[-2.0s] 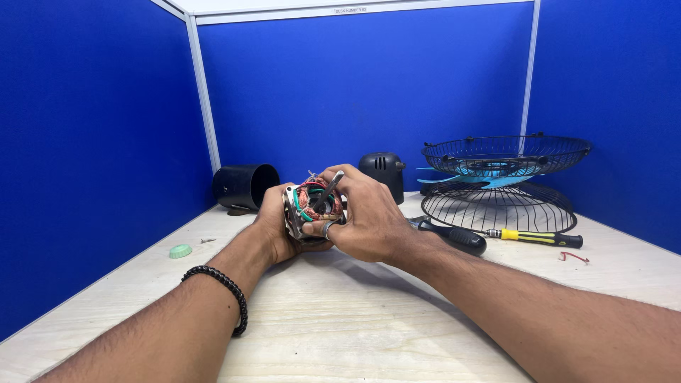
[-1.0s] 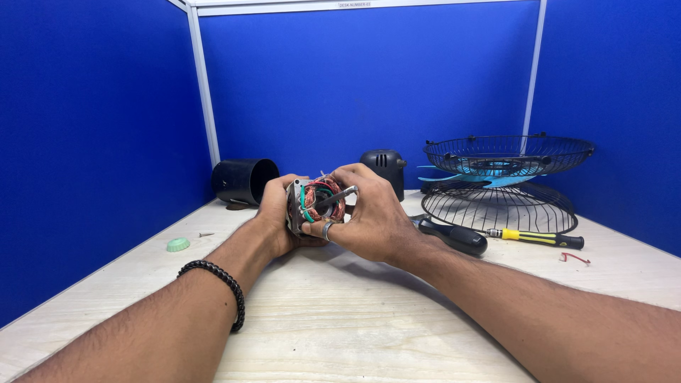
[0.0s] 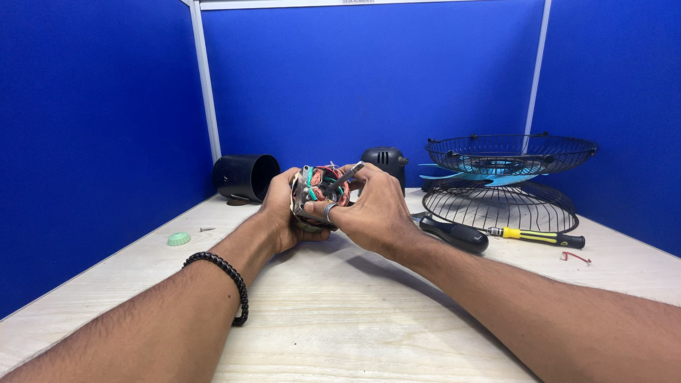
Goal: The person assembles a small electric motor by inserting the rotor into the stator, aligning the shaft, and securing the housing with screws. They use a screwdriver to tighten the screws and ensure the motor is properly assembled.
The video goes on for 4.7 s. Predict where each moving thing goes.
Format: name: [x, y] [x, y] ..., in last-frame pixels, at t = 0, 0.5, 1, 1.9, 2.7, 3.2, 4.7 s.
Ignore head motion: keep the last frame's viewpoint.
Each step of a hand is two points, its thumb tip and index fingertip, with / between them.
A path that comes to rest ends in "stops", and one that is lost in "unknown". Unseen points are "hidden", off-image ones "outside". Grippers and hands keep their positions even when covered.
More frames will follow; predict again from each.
stator with copper windings: [322, 194] [324, 192] [319, 203] [320, 205] [332, 193] [338, 166] [359, 206]
brass-coloured motor end housing: [300, 211] [300, 211] [292, 204] [295, 203] [292, 204] [284, 200] [276, 191]
silver rotor with shaft: [333, 188] [331, 187] [325, 204] [329, 205] [302, 202] [290, 193] [275, 175]
left hand: [303, 171]/[333, 189] [305, 167]/[334, 186] [308, 170]/[327, 192] [312, 176]/[332, 195] [297, 170]/[320, 194] [274, 166]/[299, 183] [250, 153]/[297, 167]
right hand: [311, 213]/[340, 192] [309, 211]/[339, 180] [304, 241]/[324, 163] [314, 238]/[323, 185] [317, 229]/[333, 175] [331, 161]/[339, 153] [354, 182]/[351, 197]

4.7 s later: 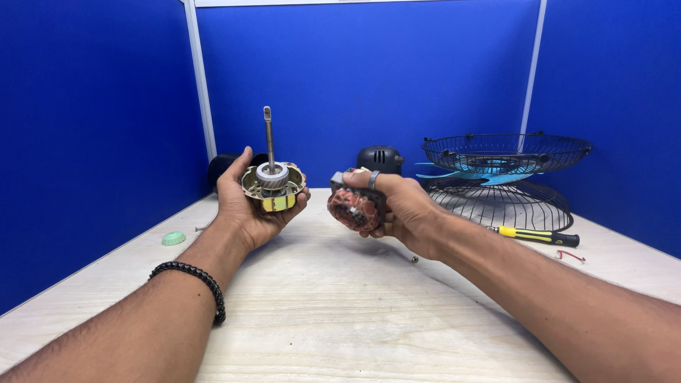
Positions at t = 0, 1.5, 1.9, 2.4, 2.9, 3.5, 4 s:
stator with copper windings: [356, 204] [335, 219] stops
brass-coloured motor end housing: [273, 189] [284, 195] [288, 198] [288, 200] [287, 201] [268, 193] [257, 193]
silver rotor with shaft: [272, 173] [287, 186] [293, 194] [295, 199] [296, 201] [301, 203] [302, 204]
left hand: [247, 151]/[295, 166] [252, 144]/[303, 171] [259, 142]/[304, 174] [270, 152]/[307, 173] [280, 159]/[290, 179] [255, 156]/[269, 174] [242, 153]/[264, 175]
right hand: [351, 180]/[349, 196] [332, 200]/[341, 177] [318, 198]/[323, 192] [319, 201]/[323, 226] [326, 206]/[325, 220] [331, 197]/[332, 216] [346, 200]/[343, 213]

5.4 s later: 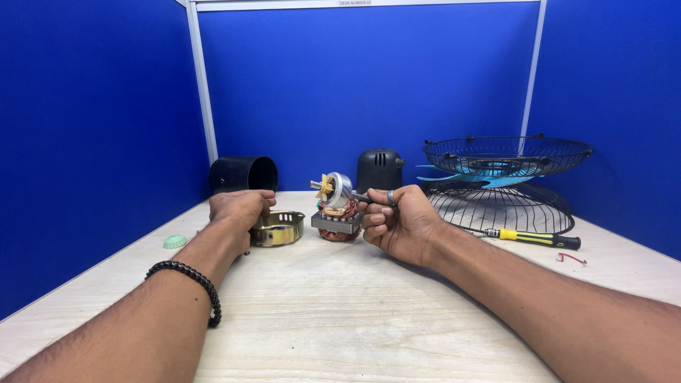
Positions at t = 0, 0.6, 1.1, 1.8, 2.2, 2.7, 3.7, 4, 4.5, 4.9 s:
silver rotor with shaft: [338, 189] [345, 188] [353, 185] [354, 185] [345, 183] [340, 181] stops
small yellow plastic impeller: [325, 187] [333, 186] [343, 177] [343, 177] [333, 175] [329, 172] [328, 176] [327, 176] [327, 174] [321, 171]
left hand: [266, 212]/[274, 201] [301, 158]/[308, 167] [339, 182]/[336, 178] [345, 188]/[341, 178] [333, 181]/[332, 181] [328, 174]/[330, 179] [319, 172]/[326, 175] [322, 175]/[330, 179] [325, 179]/[331, 183] [317, 173]/[326, 175]
right hand: [374, 195]/[370, 201] [385, 191]/[378, 200] [394, 192]/[385, 197] [388, 185]/[383, 197] [373, 185]/[370, 196] [370, 186]/[366, 190] [366, 192]/[355, 209] stops

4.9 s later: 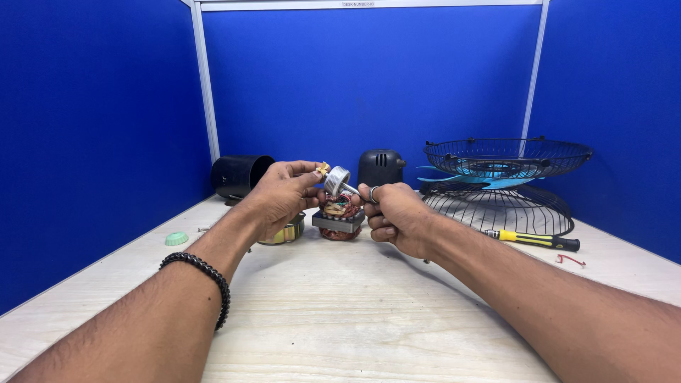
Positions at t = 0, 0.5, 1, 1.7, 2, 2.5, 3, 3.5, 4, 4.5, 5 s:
silver rotor with shaft: [337, 181] [346, 177] [357, 163] [353, 171] [353, 175] [357, 179] [355, 182] [347, 184] [345, 184] stops
small yellow plastic impeller: [322, 170] [298, 154] [311, 151] [318, 152] [326, 157] [335, 168] [337, 174] stops
left hand: [319, 172]/[328, 174] [291, 157]/[305, 154] [305, 156]/[319, 150] [316, 157]/[323, 150] [323, 163]/[328, 154] [334, 175]/[335, 166] [333, 184]/[336, 173] [333, 187]/[335, 175] [330, 178]/[335, 174] [331, 188]/[334, 179] [330, 186]/[334, 177]
right hand: [370, 190]/[356, 206] [369, 195]/[356, 196] [366, 180]/[351, 179] [370, 187]/[356, 182] [374, 194]/[361, 187] [375, 192]/[366, 191] [376, 190]/[366, 197] [368, 190]/[360, 202] [365, 187]/[358, 206] stops

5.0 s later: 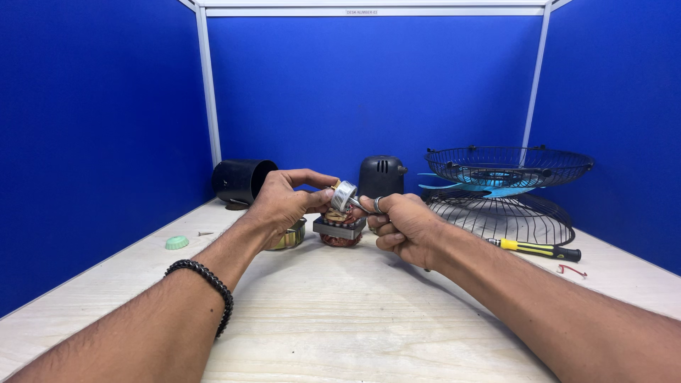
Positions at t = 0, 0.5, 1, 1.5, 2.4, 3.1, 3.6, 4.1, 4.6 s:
brass-coloured motor end housing: [283, 235] [283, 235] [281, 233] [286, 221] [315, 187] [321, 185] [331, 182] [330, 180] [339, 181]
silver rotor with shaft: [344, 196] [342, 190] [340, 198] [327, 205] [329, 192] [334, 189] [339, 185] [338, 183] [345, 185]
small yellow plastic impeller: [335, 186] [330, 185] [327, 194] [315, 204] hidden hidden hidden hidden hidden
left hand: [332, 194]/[336, 186] [286, 193]/[288, 190] [267, 226]/[265, 221] [272, 202]/[271, 204] [302, 163]/[294, 162] [315, 181]/[305, 165] [322, 179]/[313, 163] [319, 179]/[318, 168] [332, 180]/[331, 171]
right hand: [369, 202]/[357, 217] [372, 204]/[354, 211] [379, 212]/[356, 214] [357, 212]/[351, 218] [353, 201]/[351, 208] [355, 200]/[355, 209] [357, 192]/[354, 212] [357, 190]/[350, 213] [362, 187]/[355, 212]

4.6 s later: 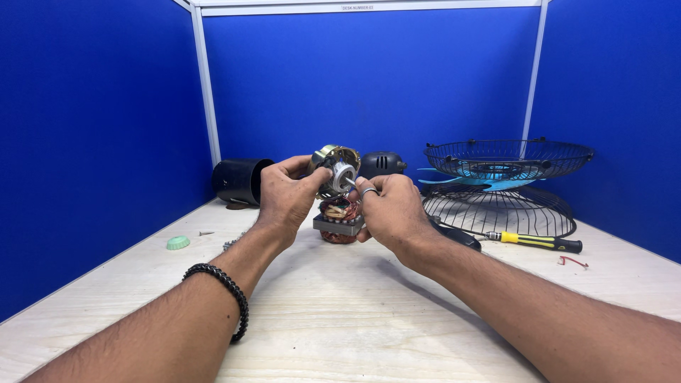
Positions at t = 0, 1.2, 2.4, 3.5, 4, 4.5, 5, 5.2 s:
brass-coloured motor end housing: [334, 172] [328, 173] [321, 175] [303, 165] [275, 184] [286, 197] [293, 206] [294, 207]
silver rotor with shaft: [343, 178] [337, 177] [332, 177] [311, 168] [279, 182] [288, 193] [294, 201] [296, 202]
left hand: [329, 173]/[328, 164] [342, 182]/[325, 173] [332, 180]/[313, 157] [318, 165]/[310, 162] [278, 169]/[280, 174] [286, 173]/[287, 192] [292, 180]/[282, 199] [292, 182]/[281, 200]
right hand: [359, 179]/[353, 205] [349, 192]/[354, 197] [353, 185]/[335, 187] [369, 162]/[335, 190] [354, 223]/[363, 189] [335, 229]/[362, 198] [332, 236]/[359, 196] [332, 237]/[362, 199]

